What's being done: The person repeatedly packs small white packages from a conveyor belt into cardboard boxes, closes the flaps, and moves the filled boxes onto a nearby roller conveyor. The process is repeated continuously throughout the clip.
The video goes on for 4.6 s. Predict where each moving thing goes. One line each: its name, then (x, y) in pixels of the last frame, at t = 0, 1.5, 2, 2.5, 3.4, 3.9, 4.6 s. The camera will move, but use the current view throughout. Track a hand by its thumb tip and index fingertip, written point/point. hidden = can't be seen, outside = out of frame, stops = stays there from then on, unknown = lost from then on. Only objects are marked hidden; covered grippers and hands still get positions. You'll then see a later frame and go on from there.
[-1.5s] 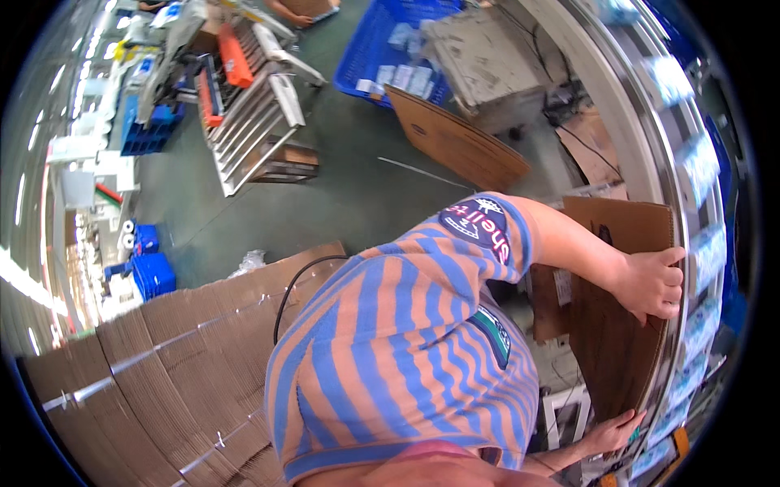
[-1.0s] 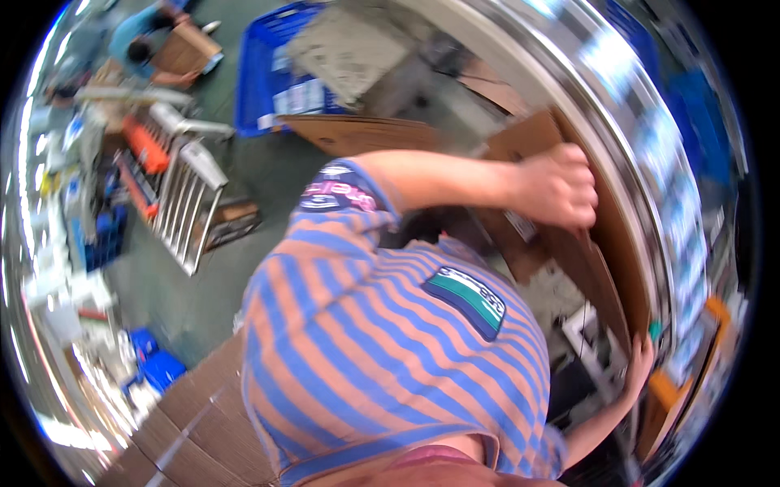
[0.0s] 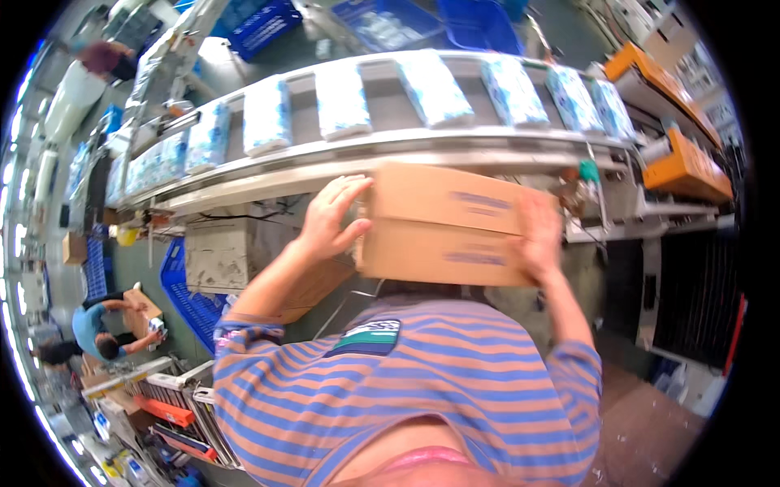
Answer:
brown cardboard box: (448, 228) (488, 210) stops
row of five tissue packs: hidden (435, 98) (491, 93) (530, 86) (486, 250) (483, 228) (483, 228)
left hand: (369, 226)/(367, 180) (380, 99)/(386, 90) (471, 98)/(438, 81) (496, 85)/(472, 72) (466, 226)/(441, 239) (529, 139)/(513, 119) (524, 95)/(504, 80)
right hand: (507, 233)/(523, 198) (441, 104)/(469, 88) (521, 89)/(537, 78) (572, 103)/(585, 104) (504, 223)/(503, 237) (529, 169)/(518, 162) (553, 105)/(562, 104)

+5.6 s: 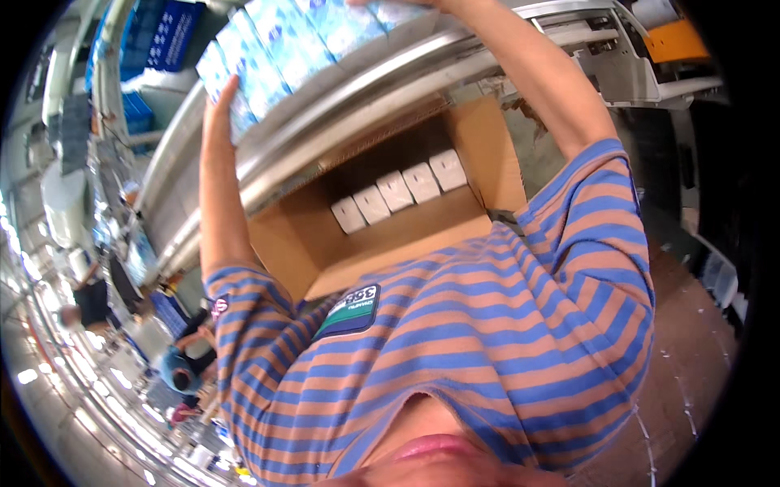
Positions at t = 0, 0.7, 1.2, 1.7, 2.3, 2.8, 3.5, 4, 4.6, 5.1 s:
row of five tissue packs: (299, 43) (384, 185) (383, 182) (374, 163) stops
row of five tissue packs: hidden hidden (392, 9) (360, 6) outside outside (354, 15) (302, 42) (315, 211) (383, 206)
left hand: (235, 82)/(231, 79) (342, 203)/(324, 192) (360, 166)/(365, 148) (276, 55)/(231, 42) outside outside (272, 82)/(235, 89) (259, 93)/(228, 87) (249, 272)/(203, 215) (396, 79)/(373, 44)
right hand: (353, 3)/outside (424, 165)/(451, 118) (387, 171)/(385, 148) (367, 19)/outside outside outside unknown

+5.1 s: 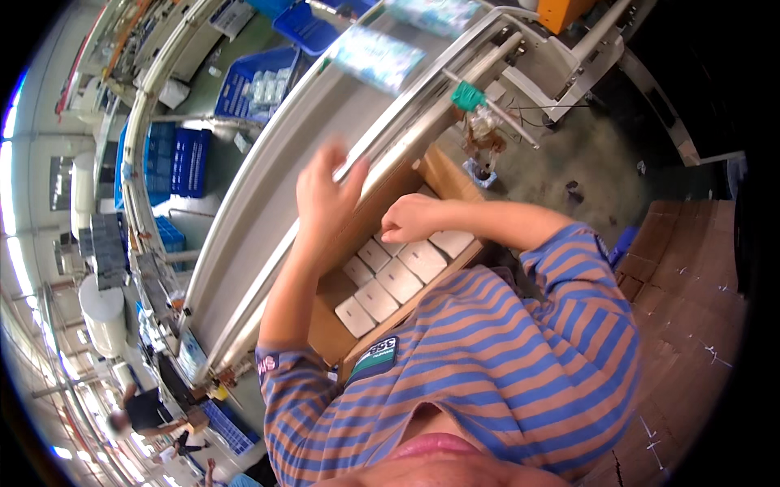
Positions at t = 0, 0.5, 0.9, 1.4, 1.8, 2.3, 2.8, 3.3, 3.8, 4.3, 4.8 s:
brown cardboard box: (392, 268) (392, 268) (392, 268) (392, 268) (392, 268) (392, 268) (392, 268) (325, 331) (343, 306) (399, 290) (415, 276)
row of five tissue packs: (375, 58) (361, 51) (352, 62) (376, 42) (328, 101) (279, 258) (372, 298) (315, 315) (315, 315) hidden hidden
left hand: (365, 163)/(341, 143) (286, 135)/(288, 118) (334, 96)/(309, 92) (336, 82)/(310, 79) (293, 153)/(267, 152) (253, 306)/(223, 299) (328, 305)/(334, 292) (280, 359)/(251, 355) (312, 321)/(266, 309) (331, 323)/(334, 306) (361, 335)/(381, 329)
right hand: (387, 239)/(394, 236) (369, 64)/(395, 33) (381, 57)/(403, 38) outside (367, 71)/(372, 42) (349, 205)/(325, 88) (362, 273)/(365, 248) (359, 265)/(351, 232) (366, 277)/(364, 240) (442, 233)/(456, 222) (458, 202)/(461, 193)

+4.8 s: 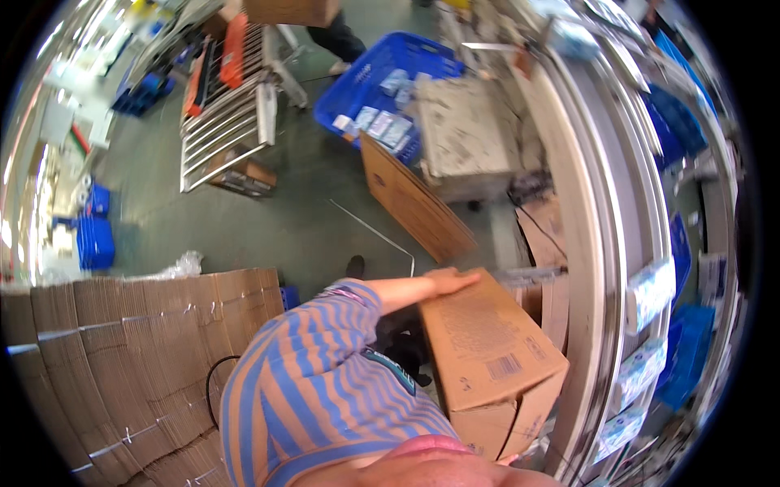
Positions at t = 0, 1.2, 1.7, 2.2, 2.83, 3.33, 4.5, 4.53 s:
brown cardboard box: (487, 359) (163, 210) (155, 194) (147, 151) (160, 138) (160, 124) (172, 84) (172, 83)
left hand: (477, 277)/(456, 280) (155, 262)/(175, 254) (154, 238)/(173, 233) (156, 221)/(175, 216) (172, 198)/(182, 206) (170, 192)/(182, 197) (166, 122)/(172, 135) (166, 119)/(172, 133)
right hand: (519, 445)/(516, 438) (182, 149)/(202, 144) (180, 144)/(199, 137) (154, 118)/(170, 104) (159, 135)/(170, 124) (160, 123)/(171, 114) (214, 118)/(229, 103) (221, 120)/(237, 107)

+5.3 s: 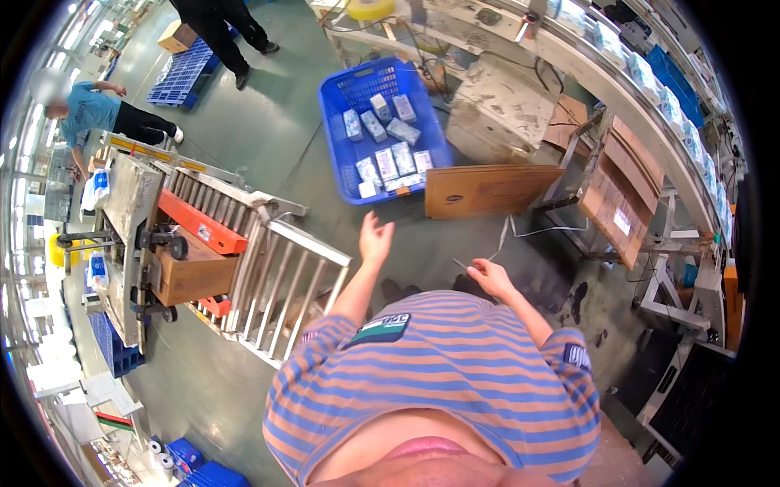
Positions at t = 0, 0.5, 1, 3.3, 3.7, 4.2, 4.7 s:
brown cardboard box: (487, 191) (487, 191) (490, 196) (652, 205) (654, 226) (640, 176) (633, 194)
left hand: (387, 225)/(369, 216) (474, 213)/(469, 180) (466, 191)/(471, 181) (681, 205)/(678, 180) (638, 191)/(630, 170) (702, 226)/(693, 223) (629, 158)/(621, 127)
right hand: (470, 270)/(476, 262) (558, 319)/(560, 321) (559, 283)/(557, 286) (680, 231)/(686, 218) (698, 272)/(699, 266) (676, 232)/(664, 231) (678, 228)/(680, 229)

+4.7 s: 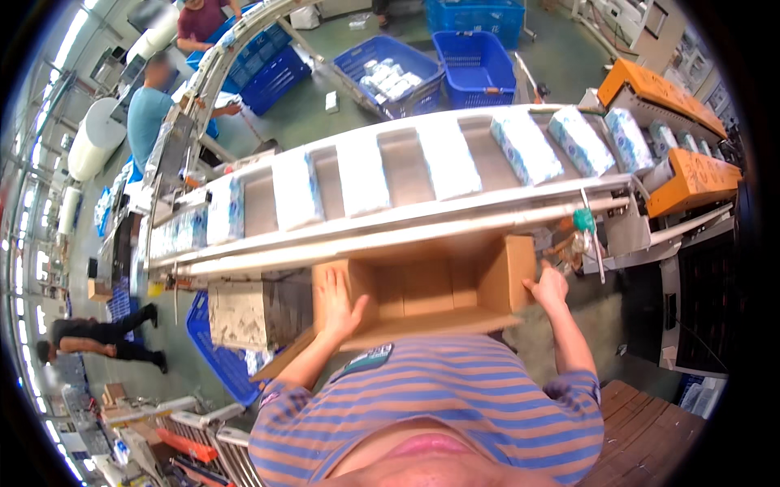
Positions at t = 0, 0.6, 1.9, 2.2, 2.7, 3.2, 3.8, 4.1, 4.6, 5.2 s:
row of five tissue packs: (363, 174) (364, 167) (412, 174) (427, 327) (428, 300) (428, 300) (428, 300) (428, 300) (428, 300) hidden
row of five tissue packs: hidden hidden hidden (487, 150) (487, 150) (427, 146) (505, 134) (533, 151) (435, 156) (418, 296)
left hand: (360, 293)/(332, 265) (359, 177)/(336, 164) (323, 196)/(302, 173) (393, 307)/(388, 316) (431, 187)/(407, 151) (420, 164)/(393, 142) (492, 151)/(458, 125) (494, 154)/(451, 133) (392, 153)/(373, 144) (379, 297)/(356, 282)
right hand: (526, 271)/(534, 263) (364, 190)/(385, 161) (479, 166)/(509, 98) (442, 301)/(455, 289) (461, 209)/(461, 198) (432, 179)/(446, 153) (547, 143)/(561, 127) (589, 150)/(612, 155) (483, 143)/(499, 116) (461, 282)/(491, 247)

